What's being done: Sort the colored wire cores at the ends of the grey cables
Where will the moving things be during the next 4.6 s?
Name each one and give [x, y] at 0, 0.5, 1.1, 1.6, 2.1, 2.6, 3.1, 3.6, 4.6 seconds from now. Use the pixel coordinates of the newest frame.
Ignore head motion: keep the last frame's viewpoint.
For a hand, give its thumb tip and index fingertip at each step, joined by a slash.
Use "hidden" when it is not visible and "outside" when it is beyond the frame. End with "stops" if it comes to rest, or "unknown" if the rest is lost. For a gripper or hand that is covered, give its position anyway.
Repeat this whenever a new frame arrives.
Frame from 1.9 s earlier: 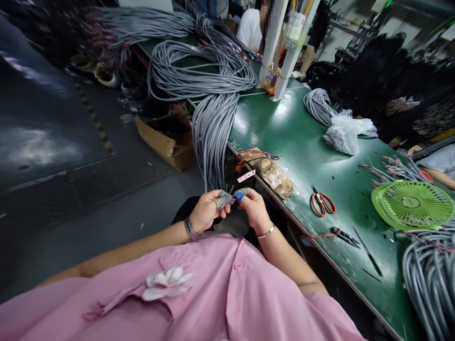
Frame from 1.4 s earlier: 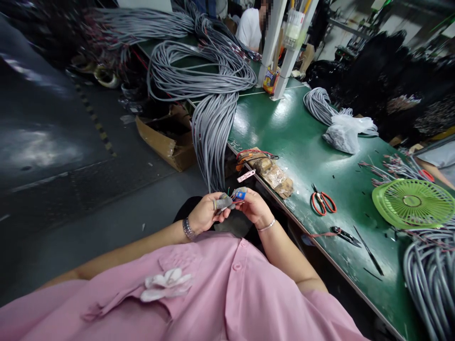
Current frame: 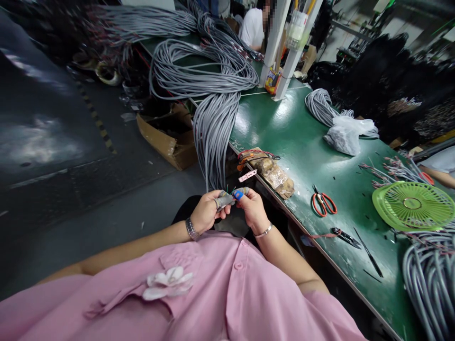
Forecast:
grey cable ends with colored wire cores: [226, 199] [225, 194] [231, 189] [232, 190] [228, 190] [231, 190] [231, 189] [232, 188] [228, 188]
left hand: [232, 198]/[229, 204] [231, 194]/[228, 199] [237, 189]/[236, 194] [238, 191]/[237, 196] [233, 189]/[232, 194] [236, 189]/[235, 194] [235, 188]/[235, 192] [236, 188]/[237, 192] [232, 187]/[232, 190]
right hand: [237, 192]/[236, 194] [259, 177]/[247, 182] [258, 170]/[244, 174] [263, 170]/[246, 176] [255, 171]/[244, 174] [257, 171]/[245, 174] [255, 174]/[245, 177] [257, 170]/[246, 172] [254, 172]/[245, 172]

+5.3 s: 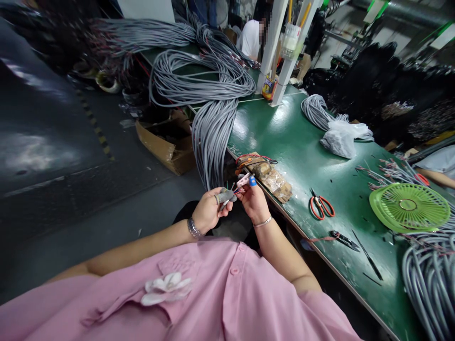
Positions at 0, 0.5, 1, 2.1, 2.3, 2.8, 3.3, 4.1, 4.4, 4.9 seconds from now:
grey cable ends with colored wire cores: [227, 194] [227, 195] [227, 194] [225, 195] [226, 193] [226, 192] [226, 195] [227, 204] [224, 199] [230, 193]
left hand: [232, 194]/[231, 198] [231, 195]/[230, 198] [231, 194]/[230, 195] [230, 193]/[229, 199] [230, 191]/[230, 196] [231, 192]/[230, 196] [230, 194]/[228, 198] [234, 208]/[232, 213] [229, 200]/[229, 204] [235, 194]/[233, 199]
right hand: [252, 177]/[242, 178] [253, 177]/[243, 178] [253, 177]/[244, 179] [253, 177]/[245, 179] [256, 177]/[243, 180] [253, 174]/[243, 178] [256, 176]/[242, 178] [232, 200]/[231, 198] [253, 184]/[242, 188] [254, 176]/[241, 180]

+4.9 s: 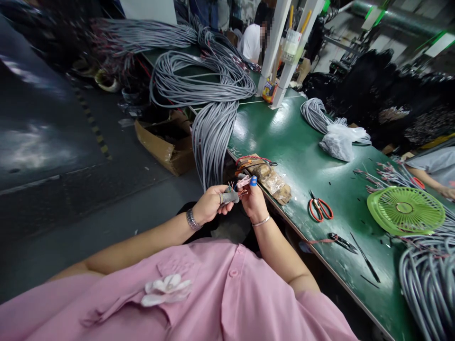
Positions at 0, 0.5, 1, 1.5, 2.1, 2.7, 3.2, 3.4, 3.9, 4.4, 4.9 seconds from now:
grey cable ends with colored wire cores: [230, 195] [230, 197] [224, 195] [224, 203] [222, 200] [219, 197] [225, 194] stops
left hand: [236, 196]/[234, 201] [235, 198]/[233, 203] [230, 195]/[229, 199] [230, 205]/[229, 210] [228, 201]/[226, 207] [225, 197]/[223, 202] [231, 194]/[230, 198] stops
right hand: [254, 178]/[242, 182] [257, 178]/[245, 183] [250, 184]/[239, 188] [232, 198]/[233, 198] [232, 196]/[230, 195] [235, 195]/[233, 199] [251, 183]/[243, 187] [254, 180]/[242, 182] stops

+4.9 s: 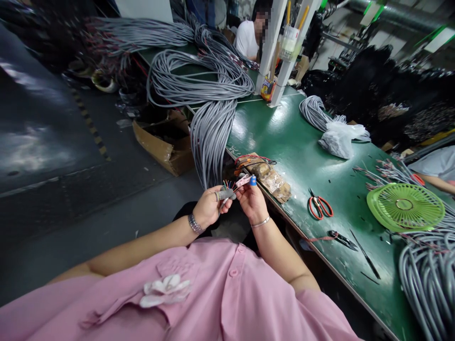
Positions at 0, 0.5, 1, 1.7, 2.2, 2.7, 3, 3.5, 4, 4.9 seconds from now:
grey cable ends with colored wire cores: [226, 191] [224, 191] [226, 190] [223, 191] [225, 190] [225, 190] [225, 190] [223, 192] [224, 191] [224, 201]
left hand: [231, 192]/[231, 196] [228, 192]/[228, 196] [230, 191]/[231, 194] [228, 191]/[228, 195] [229, 191]/[229, 193] [230, 190]/[230, 193] [229, 192]/[229, 194] [227, 193]/[227, 196] [229, 191]/[228, 195] [231, 203]/[228, 208]
right hand: [253, 177]/[243, 179] [251, 178]/[243, 180] [250, 179]/[244, 179] [254, 178]/[244, 181] [255, 177]/[242, 179] [254, 178]/[240, 183] [254, 175]/[241, 178] [255, 175]/[242, 180] [252, 176]/[242, 178] [233, 197]/[234, 197]

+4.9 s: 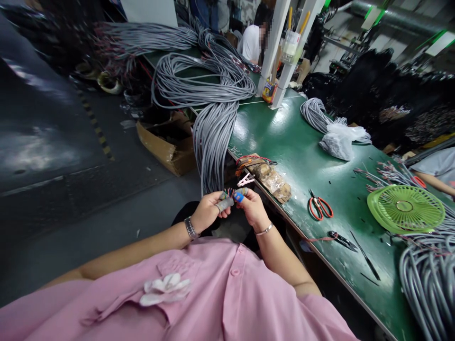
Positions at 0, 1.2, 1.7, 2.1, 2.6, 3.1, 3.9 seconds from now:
grey cable ends with colored wire cores: [226, 200] [224, 192] [231, 192] [226, 194] [227, 190] [225, 195] [223, 190]
left hand: [232, 201]/[230, 206] [230, 193]/[230, 196] [238, 192]/[237, 196] [232, 195]/[231, 199] [232, 190]/[231, 194] [229, 197]/[229, 200] [228, 189]/[228, 193]
right hand: [235, 196]/[235, 196] [257, 179]/[244, 182] [253, 175]/[245, 180] [257, 177]/[245, 181] [256, 180]/[245, 183] [236, 194]/[236, 193] [255, 181]/[243, 183]

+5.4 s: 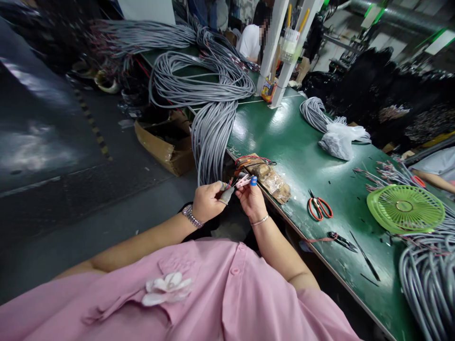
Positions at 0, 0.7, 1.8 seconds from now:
grey cable ends with colored wire cores: [227, 192] [218, 194] [223, 216]
left hand: [231, 194]/[230, 190] [225, 194]/[224, 196] [231, 217]/[232, 218]
right hand: [254, 177]/[244, 180] [257, 186]/[247, 189] [296, 199]/[287, 195]

